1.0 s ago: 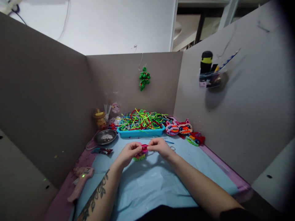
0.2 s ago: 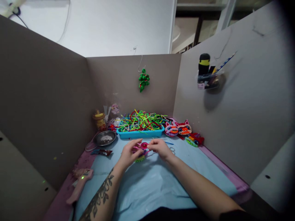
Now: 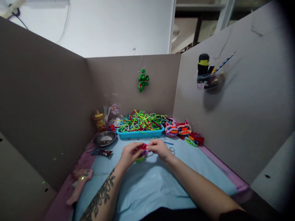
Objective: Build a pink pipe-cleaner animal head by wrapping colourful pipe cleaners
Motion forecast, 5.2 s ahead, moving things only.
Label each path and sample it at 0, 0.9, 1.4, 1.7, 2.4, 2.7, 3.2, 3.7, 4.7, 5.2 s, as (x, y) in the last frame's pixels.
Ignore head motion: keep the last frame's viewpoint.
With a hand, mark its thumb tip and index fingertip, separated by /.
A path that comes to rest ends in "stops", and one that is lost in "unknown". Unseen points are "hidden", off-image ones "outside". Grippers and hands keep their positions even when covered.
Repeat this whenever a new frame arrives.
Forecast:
left hand: (143, 150)/(144, 145) (142, 150)/(144, 144) (143, 150)/(145, 146) (141, 146)/(142, 147) (142, 145)/(142, 149) (143, 148)/(141, 151) (143, 147)/(142, 151) (143, 150)/(144, 145) (143, 149)/(145, 147) (143, 151)/(145, 148)

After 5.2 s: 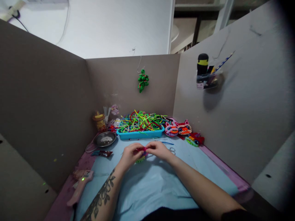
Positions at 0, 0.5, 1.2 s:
left hand: (143, 151)/(146, 149) (144, 154)/(142, 142) (144, 150)/(142, 152)

